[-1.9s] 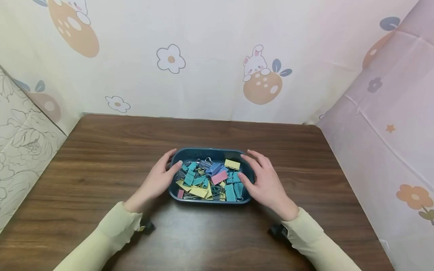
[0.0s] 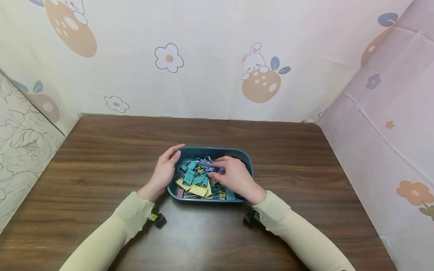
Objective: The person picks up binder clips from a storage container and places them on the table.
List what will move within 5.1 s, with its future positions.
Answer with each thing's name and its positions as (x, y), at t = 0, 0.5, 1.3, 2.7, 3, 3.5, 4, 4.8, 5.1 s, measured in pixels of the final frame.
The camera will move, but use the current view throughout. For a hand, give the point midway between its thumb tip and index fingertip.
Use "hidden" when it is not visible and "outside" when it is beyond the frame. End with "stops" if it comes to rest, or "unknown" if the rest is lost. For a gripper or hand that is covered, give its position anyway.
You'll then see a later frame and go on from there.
blue binder clip: (214, 168) (216, 168) (222, 169) (267, 169) (266, 173) stops
right hand: (216, 172) (219, 171) (232, 173) (276, 172) (276, 177) (275, 173) (252, 167) (224, 180) (223, 179)

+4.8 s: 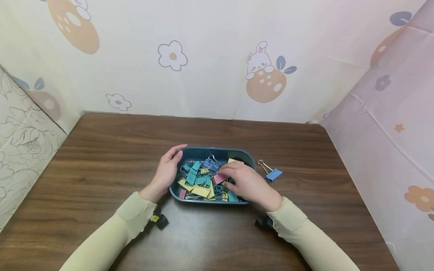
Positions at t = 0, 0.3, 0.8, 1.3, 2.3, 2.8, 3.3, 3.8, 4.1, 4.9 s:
large pink binder clip: (220, 178) (220, 178) (222, 176) (227, 173) (254, 158) (281, 153) (285, 155) (283, 158) stops
right hand: (227, 181) (227, 180) (228, 179) (231, 177) (261, 159) (288, 152) (292, 154) (293, 156) (295, 155) (265, 158)

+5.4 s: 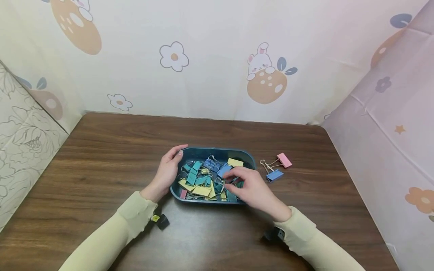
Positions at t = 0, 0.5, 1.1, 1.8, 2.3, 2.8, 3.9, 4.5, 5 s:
yellow binder clip: (201, 191) (201, 191) (203, 189) (209, 192) (231, 180) (271, 171) (265, 178) stops
right hand: (230, 183) (214, 194) (214, 193) (222, 189) (247, 179) (285, 172) (279, 182) (261, 174) (232, 184)

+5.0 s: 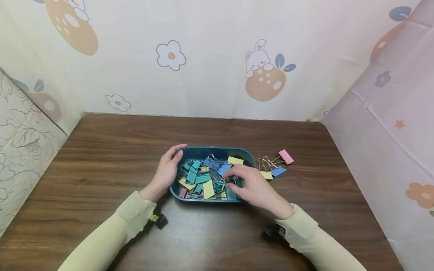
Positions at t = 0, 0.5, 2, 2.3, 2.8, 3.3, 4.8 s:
yellow binder clip: (208, 189) (208, 190) (218, 185) (225, 181) (233, 178) (261, 168) (287, 166)
small pink binder clip: hidden hidden (190, 194) (195, 193) (203, 185) (228, 170) (261, 156)
right hand: (232, 182) (217, 191) (221, 187) (228, 183) (238, 180) (268, 169) (295, 165)

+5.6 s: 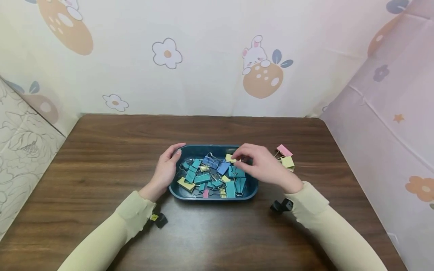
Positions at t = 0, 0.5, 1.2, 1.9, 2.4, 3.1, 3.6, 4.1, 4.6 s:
teal binder clip: (202, 178) (202, 178) (201, 180) (199, 182) (206, 175) (246, 161) (269, 154) (264, 160) (262, 161)
right hand: (241, 163) (210, 180) (210, 182) (205, 182) (211, 174) (250, 160) (273, 154) (270, 160) (270, 159)

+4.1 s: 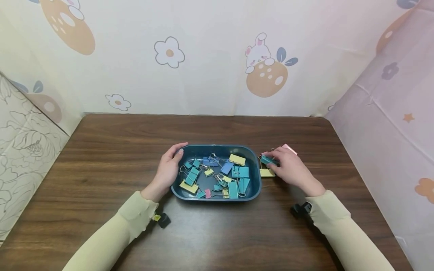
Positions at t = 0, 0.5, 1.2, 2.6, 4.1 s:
teal binder clip: (191, 178) (191, 178) (191, 178) (193, 180) (261, 151)
right hand: (274, 161) (274, 159) (228, 147) (195, 182) (271, 148)

